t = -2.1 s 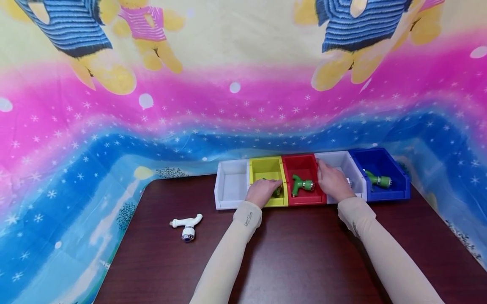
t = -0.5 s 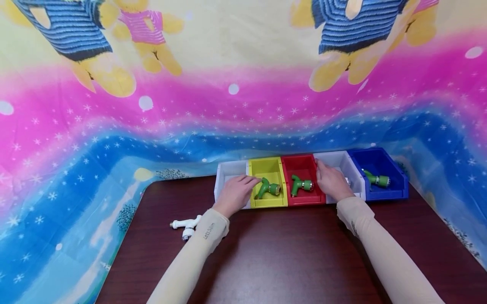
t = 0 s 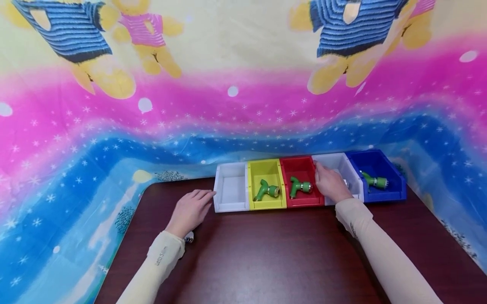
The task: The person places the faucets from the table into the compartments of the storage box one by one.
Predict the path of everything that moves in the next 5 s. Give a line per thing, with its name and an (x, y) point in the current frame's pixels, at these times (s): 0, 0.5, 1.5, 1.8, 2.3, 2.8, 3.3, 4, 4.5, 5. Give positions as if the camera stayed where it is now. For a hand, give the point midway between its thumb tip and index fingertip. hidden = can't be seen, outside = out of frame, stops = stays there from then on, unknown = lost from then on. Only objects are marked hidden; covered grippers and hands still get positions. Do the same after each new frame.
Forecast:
white plastic faucet: (188, 231) (188, 231) (188, 228) (188, 227) (188, 202) (199, 193) (204, 188) (206, 194) (204, 194) (207, 189)
left hand: (215, 199) (197, 225) (194, 226) (193, 228) (197, 208) (208, 200) (211, 190) (212, 190) (210, 193) (217, 192)

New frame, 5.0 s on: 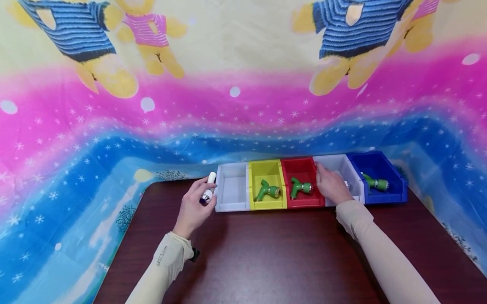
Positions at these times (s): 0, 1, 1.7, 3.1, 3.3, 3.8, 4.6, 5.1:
white plastic faucet: (208, 188) (227, 182) (235, 176) (234, 181) (235, 182) (236, 185) (236, 189) (237, 190)
left hand: (218, 191) (242, 186) (240, 177) (236, 180) (237, 180) (235, 182) stops

